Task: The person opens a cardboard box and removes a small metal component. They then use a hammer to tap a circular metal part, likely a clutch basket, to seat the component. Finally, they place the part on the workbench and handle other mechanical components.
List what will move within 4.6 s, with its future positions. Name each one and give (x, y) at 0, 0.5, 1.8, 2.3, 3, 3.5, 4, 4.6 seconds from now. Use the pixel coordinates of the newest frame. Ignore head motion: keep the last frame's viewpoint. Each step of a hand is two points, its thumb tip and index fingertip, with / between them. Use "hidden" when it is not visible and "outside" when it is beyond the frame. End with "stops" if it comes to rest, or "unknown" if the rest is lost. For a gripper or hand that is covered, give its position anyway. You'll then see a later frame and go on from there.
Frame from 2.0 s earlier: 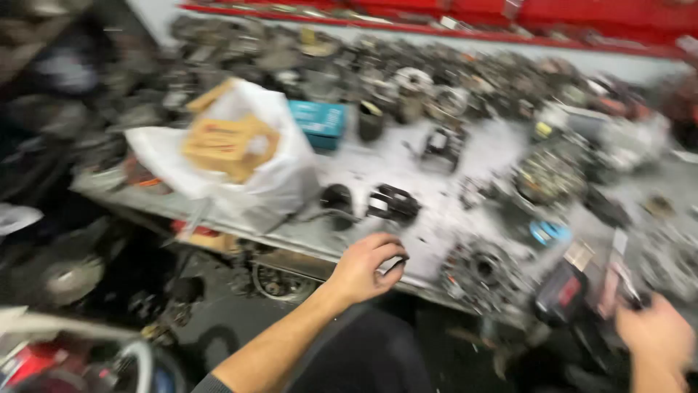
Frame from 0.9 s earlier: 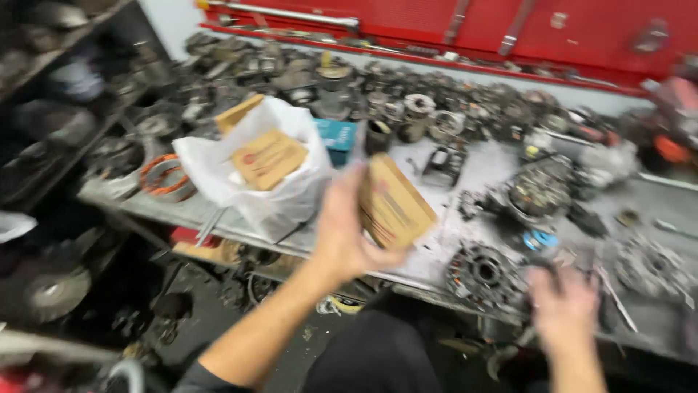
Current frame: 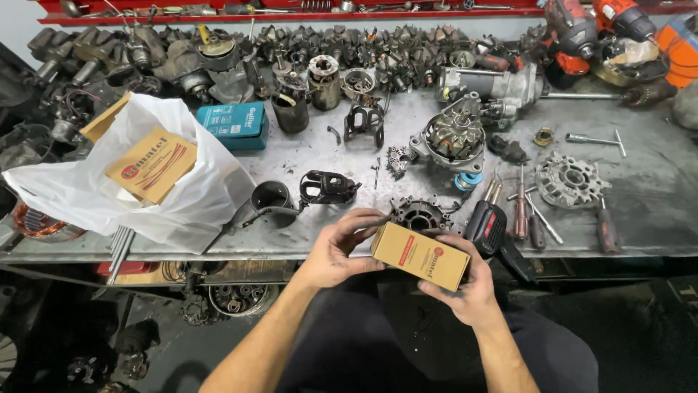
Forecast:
small brown cardboard box: (421, 257) (398, 251) (402, 276) (400, 257) (403, 248) (463, 286) (438, 241) (280, 149)
left hand: (380, 270)/(384, 220) (385, 247)/(382, 211) (389, 292)/(384, 243) (385, 279)/(377, 237) (395, 261)/(369, 226) (494, 386)/(507, 372) (433, 316)/(424, 274) (275, 134)/(270, 150)
right hand: (420, 285)/(438, 241) (421, 284)/(416, 260) (430, 268)/(429, 253) (404, 286)/(434, 241) (408, 273)/(433, 236) (465, 254)/(432, 242) (462, 268)/(440, 238) (418, 264)/(415, 250)

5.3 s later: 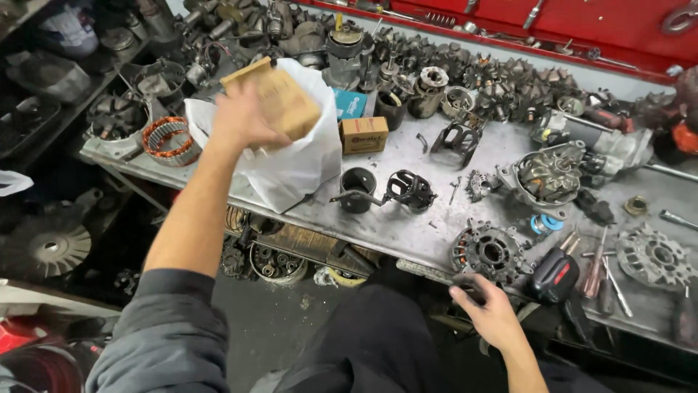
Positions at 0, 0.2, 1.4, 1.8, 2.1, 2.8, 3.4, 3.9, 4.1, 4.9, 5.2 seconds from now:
large square brown cardboard box: (279, 105) (249, 44) (506, 273) (502, 275) (493, 269) (490, 284) (470, 274) (447, 271) (436, 251) (488, 195) (484, 156)
white and silver rectifier plate: hidden hidden hidden hidden hidden hidden hidden hidden hidden (474, 260) (492, 232)
left hand: (283, 143)/(251, 77) (277, 105)/(209, 23) (470, 244)/(481, 240) (464, 245)/(482, 253) (456, 244)/(465, 232) (456, 262)/(461, 238) (441, 266)/(449, 249) (384, 241)/(430, 235) (384, 222)/(417, 213) (513, 152)/(479, 171) (500, 107)/(467, 126)
right hand: (454, 293)/(455, 283) (464, 286)/(467, 270) (540, 298)/(538, 274) (547, 295)/(538, 276) (540, 293)/(539, 281) (486, 314)/(507, 287) (482, 306)/(531, 289) (476, 337)/(472, 306) (497, 307)/(483, 291) (541, 232)/(518, 215) (524, 212)/(519, 201)

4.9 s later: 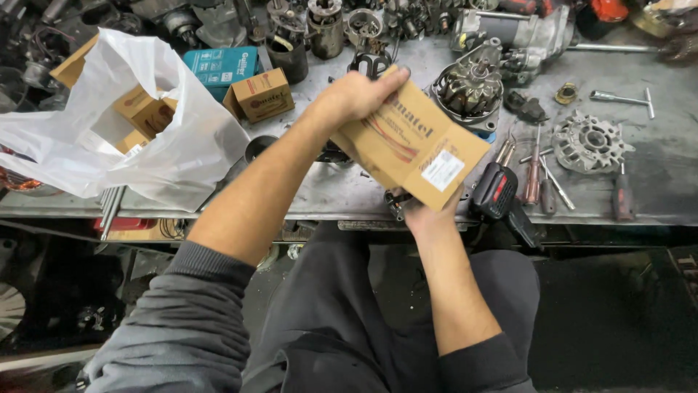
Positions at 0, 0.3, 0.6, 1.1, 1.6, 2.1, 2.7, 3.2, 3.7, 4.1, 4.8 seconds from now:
large square brown cardboard box: (395, 131) (380, 89) (379, 92) (314, 39) (273, 170) (287, 102) (396, 66) (307, 24) (289, 25) (322, 28) (311, 57)
white and silver rectifier plate: (399, 202) (413, 167) (409, 161) (412, 108) (385, 122) (371, 124) (355, 127) stops
small silver bolt: hidden hidden hidden hidden hidden hidden hidden (405, 125) (433, 116) hidden hidden
left hand: (405, 75)/(382, 106) (379, 25)/(358, 58) (368, 28)/(357, 61) outside/(306, 17) (227, 134)/(277, 133) (218, 55)/(258, 67) outside outside (291, 6)/(251, 6) (300, 48)/(289, 37) (312, 92)/(279, 67)
right hand: (454, 154)/(429, 142) (437, 136)/(431, 126) (432, 114)/(420, 107) (435, 101)/(433, 93) (389, 104)/(392, 105) (367, 104)/(368, 93) (405, 104)/(381, 91) (446, 110)/(400, 97) (439, 123)/(431, 105) (523, 107)/(494, 90) (535, 130)/(529, 117)

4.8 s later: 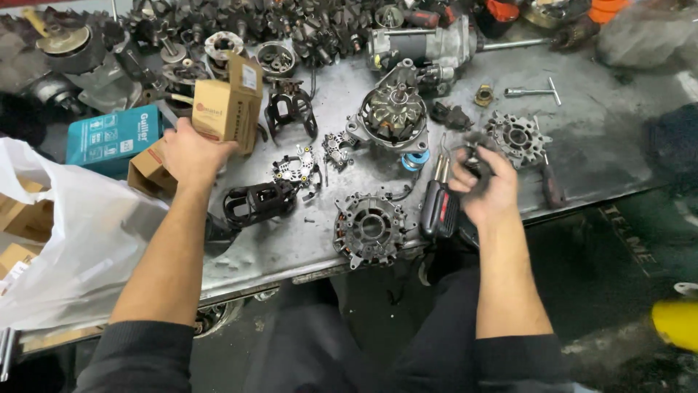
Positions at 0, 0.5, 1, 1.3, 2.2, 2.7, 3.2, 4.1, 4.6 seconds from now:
large square brown cardboard box: (227, 109) (242, 109) stops
dark alternator housing with copper stator: (370, 228) (370, 228) (370, 228) (371, 237) (371, 242) (371, 241) (374, 242) (380, 244) (381, 241)
left hand: (238, 147)/(193, 127) (247, 152)/(201, 126) (358, 274)/(356, 254) (360, 266)/(360, 253) (360, 264)/(355, 253) (360, 265)/(357, 254) (380, 271)/(376, 260) (382, 275)/(382, 261) (382, 273)/(382, 259)
right hand: (481, 154)/(472, 139) (503, 183)/(501, 176) (498, 190)/(492, 167) (493, 181)/(498, 166) (399, 275)/(381, 258) (402, 274)/(382, 254) (424, 245)/(430, 224) (433, 256)/(441, 238) (422, 246)/(416, 229)

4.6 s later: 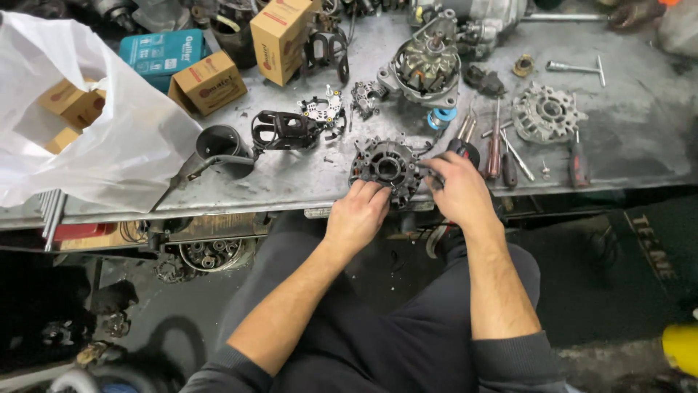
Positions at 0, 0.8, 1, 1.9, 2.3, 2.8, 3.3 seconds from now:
dark alternator housing with copper stator: (386, 170) (364, 140) (361, 137) (361, 136) (365, 136) (370, 137) (383, 147)
left hand: (383, 203)/(385, 189) (379, 179)/(378, 168) (377, 179)/(375, 169) (377, 174)/(370, 156) (378, 178)/(370, 161) (376, 176)/(368, 163) (352, 158)/(355, 164)
right hand: (426, 181)/(422, 164) (419, 157)/(429, 144) (417, 162)/(428, 150) (387, 174)/(383, 157) (398, 180)/(383, 161) (390, 180)/(388, 158) (395, 160)/(415, 165)

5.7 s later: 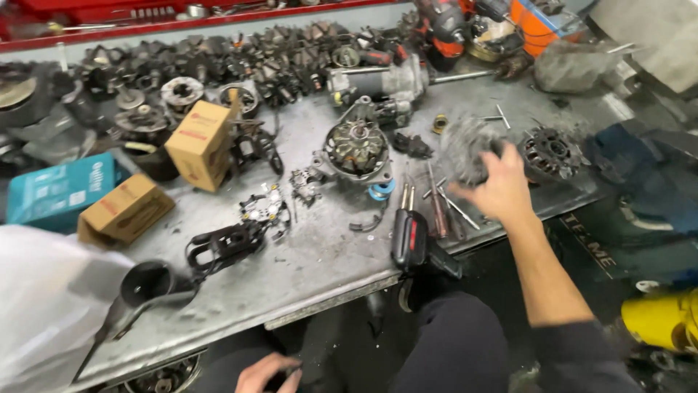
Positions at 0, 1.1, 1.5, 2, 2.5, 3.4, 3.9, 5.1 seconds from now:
silver alternator end cover: (473, 151) (344, 255) (344, 255) (336, 256) (352, 345) (366, 347) (360, 353) (375, 353)
right hand: (451, 193)/(476, 157) (498, 221)/(504, 217) (489, 200)/(499, 196) (427, 261)/(431, 245) (341, 355)/(349, 352) (359, 325)/(368, 318) (360, 328)/(363, 319) (376, 325)/(383, 312)

